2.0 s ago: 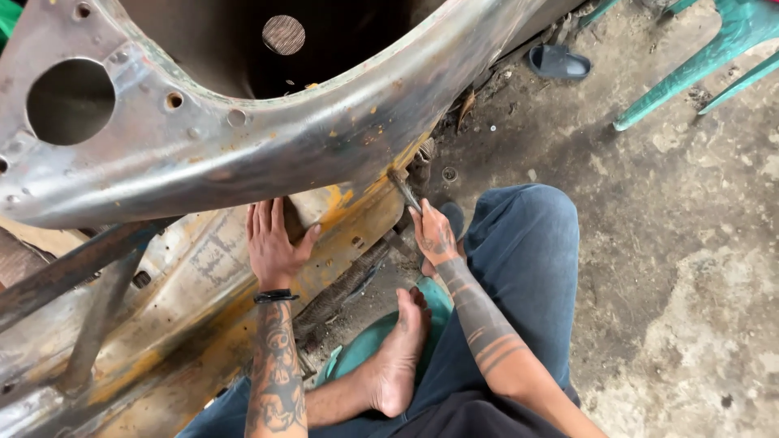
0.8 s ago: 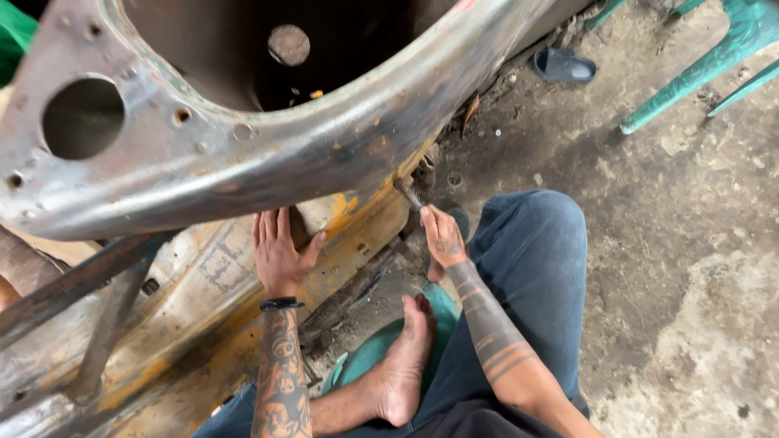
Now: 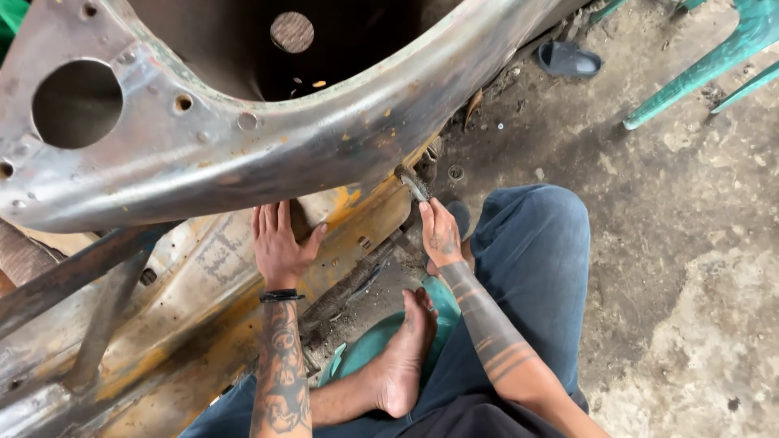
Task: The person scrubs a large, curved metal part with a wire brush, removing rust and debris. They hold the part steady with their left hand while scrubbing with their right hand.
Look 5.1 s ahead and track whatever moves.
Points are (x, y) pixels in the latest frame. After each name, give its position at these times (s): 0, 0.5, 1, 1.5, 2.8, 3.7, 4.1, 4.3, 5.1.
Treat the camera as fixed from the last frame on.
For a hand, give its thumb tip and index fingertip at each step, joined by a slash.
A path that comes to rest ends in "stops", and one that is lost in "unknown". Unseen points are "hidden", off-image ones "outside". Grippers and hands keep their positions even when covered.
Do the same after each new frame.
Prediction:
right hand: (424, 204)/(430, 198) (426, 208)/(420, 220) (428, 201)/(422, 228) (428, 201)/(430, 231) (425, 204)/(424, 215) (423, 205)/(425, 229) stops

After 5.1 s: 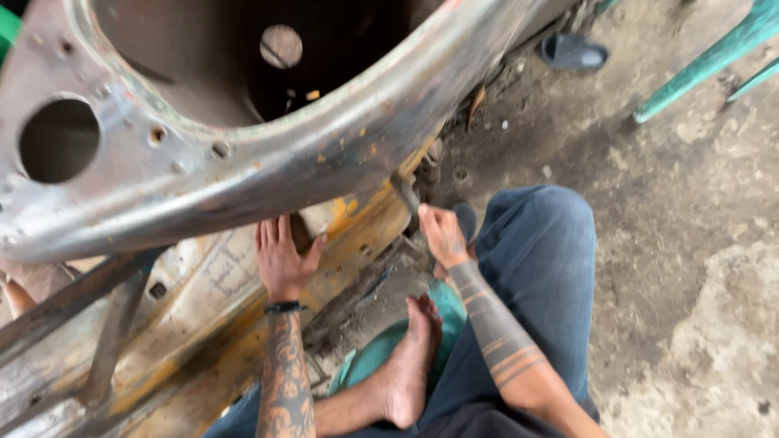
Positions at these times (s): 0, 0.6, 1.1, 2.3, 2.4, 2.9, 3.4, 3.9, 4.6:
wire brush: (410, 200) (409, 199) (411, 197) (407, 202) (421, 191) (430, 182) (431, 177) (414, 189) (422, 180)
right hand: (425, 202)/(426, 230) (423, 206)/(428, 232) (423, 203)/(419, 222) (423, 208)/(426, 229) (428, 200)/(425, 222) (434, 193)/(429, 227) (436, 187)/(425, 224) (419, 203)/(416, 236) (430, 194)/(426, 229)

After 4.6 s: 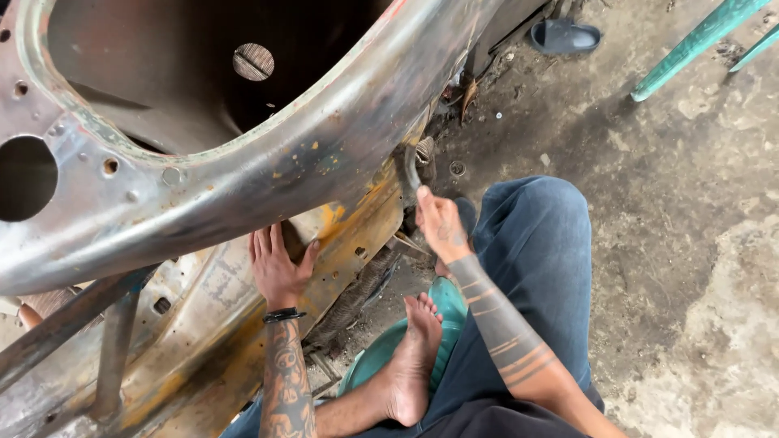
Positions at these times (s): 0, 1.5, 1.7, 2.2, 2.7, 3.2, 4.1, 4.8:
wire brush: (413, 176) (427, 174) (408, 197) (415, 181) (407, 198) (429, 165) (424, 172) (432, 170)
right hand: (422, 189)/(420, 225) (434, 185)/(424, 225) (421, 201)/(413, 243) (421, 193)/(414, 233) (418, 200)/(406, 241) (434, 180)/(419, 219) (432, 179)/(424, 216) (435, 178)/(421, 212)

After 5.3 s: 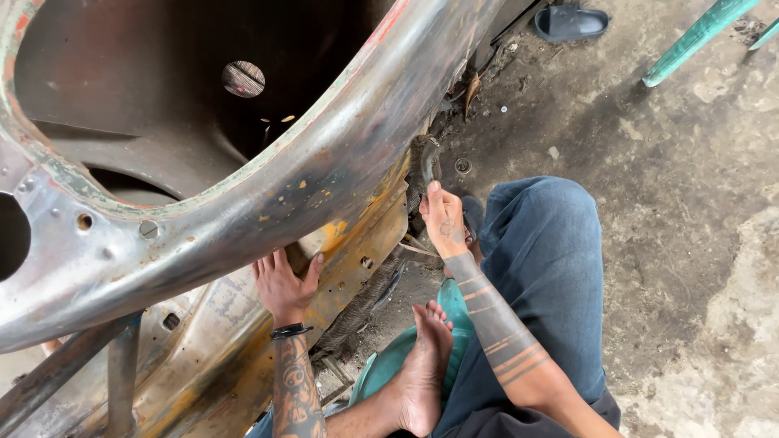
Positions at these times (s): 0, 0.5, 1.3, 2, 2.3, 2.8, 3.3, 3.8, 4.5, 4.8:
wire brush: (427, 174) (416, 183) (424, 168) (424, 171) (424, 171) (413, 181) (404, 203) (408, 193) (405, 201) (404, 200)
right hand: (435, 179)/(425, 214) (425, 190)/(419, 224) (427, 181)/(419, 219) (429, 181)/(421, 218) (429, 181)/(420, 219) (418, 187)/(415, 225) (414, 205)/(413, 241) (416, 200)/(420, 233) (411, 211)/(414, 240) (413, 207)/(414, 239)

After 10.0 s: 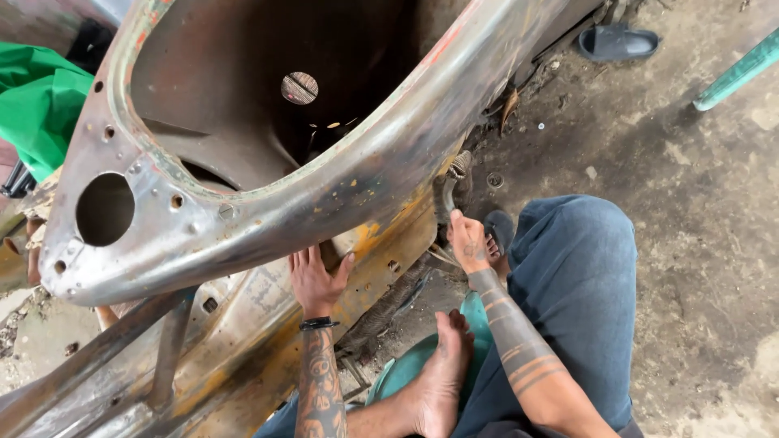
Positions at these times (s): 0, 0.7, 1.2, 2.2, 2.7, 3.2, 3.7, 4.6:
wire brush: (448, 202) (445, 205) (444, 208) (443, 210) (439, 208) (429, 215) (434, 214) (437, 212)

